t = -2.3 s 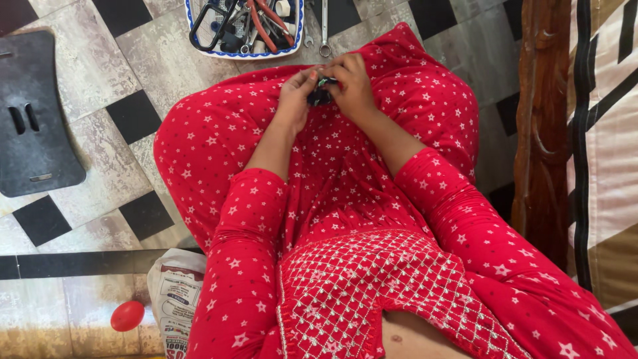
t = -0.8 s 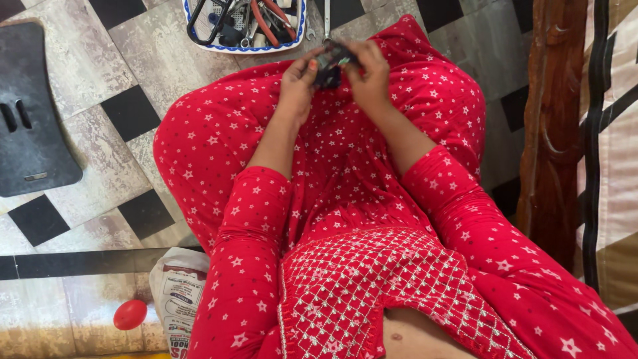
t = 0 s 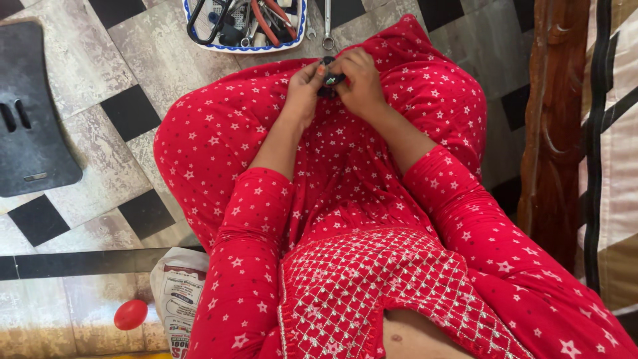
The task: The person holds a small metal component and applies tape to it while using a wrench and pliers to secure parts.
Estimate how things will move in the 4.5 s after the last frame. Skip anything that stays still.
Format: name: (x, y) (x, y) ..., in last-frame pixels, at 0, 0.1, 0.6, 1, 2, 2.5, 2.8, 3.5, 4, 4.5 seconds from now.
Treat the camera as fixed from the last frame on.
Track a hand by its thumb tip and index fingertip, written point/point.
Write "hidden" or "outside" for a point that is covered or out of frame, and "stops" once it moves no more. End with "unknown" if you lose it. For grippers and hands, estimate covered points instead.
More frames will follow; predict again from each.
dark patterned cloth strip: (330, 79) (330, 79) (331, 76) (327, 69) (337, 72) (347, 68) (352, 72) (353, 83) (351, 96) (356, 85)
small silver metal socket: (327, 62) (328, 63) hidden hidden hidden hidden (336, 66) (327, 57) (330, 67) (339, 67)
left hand: (322, 67)/(332, 64) (324, 67)/(332, 64) (315, 61)/(321, 55) (326, 78)/(326, 60) (322, 70)/(328, 72) (331, 69)/(336, 68) (327, 64)/(330, 63) (332, 67)/(323, 52) (336, 79)/(324, 61) (342, 78)/(335, 63)
right hand: (335, 80)/(337, 73) (334, 81)/(336, 74) (343, 78)/(341, 65) (333, 82)/(332, 42) (338, 79)/(337, 55) (343, 70)/(345, 63) (346, 59)/(345, 56) (350, 58)/(347, 45) (341, 74)/(339, 52) (361, 58)/(357, 49)

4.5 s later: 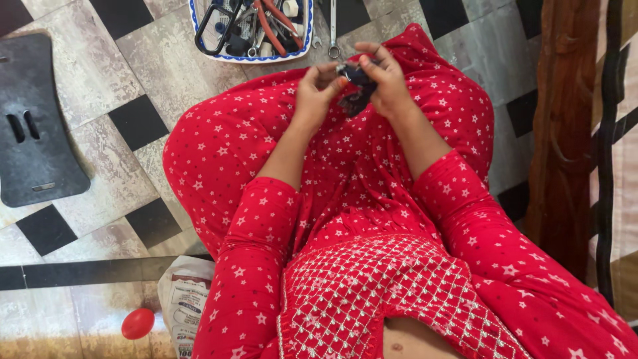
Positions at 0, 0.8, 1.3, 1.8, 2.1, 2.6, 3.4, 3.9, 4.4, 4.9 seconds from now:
dark patterned cloth strip: (359, 88) (355, 92) (358, 88) (358, 94) (361, 88) (356, 84) (341, 72) (350, 92) (357, 91) (373, 62)
left hand: (344, 81)/(337, 66) (339, 73)/(341, 65) (344, 81)/(340, 69) (343, 80)/(345, 73) (350, 91)/(347, 79) (339, 81)/(334, 62) (340, 93)/(334, 67) (340, 82)/(335, 69) (350, 84)/(339, 72) (351, 85)/(337, 76)
right hand: (363, 61)/(359, 51) (353, 68)/(357, 62) (352, 79)/(350, 70) (358, 85)/(351, 75) (358, 79)/(361, 72) (358, 75)/(365, 67) (348, 65)/(355, 73) (352, 70)/(349, 67) (357, 61)/(355, 65) (387, 46)/(385, 45)

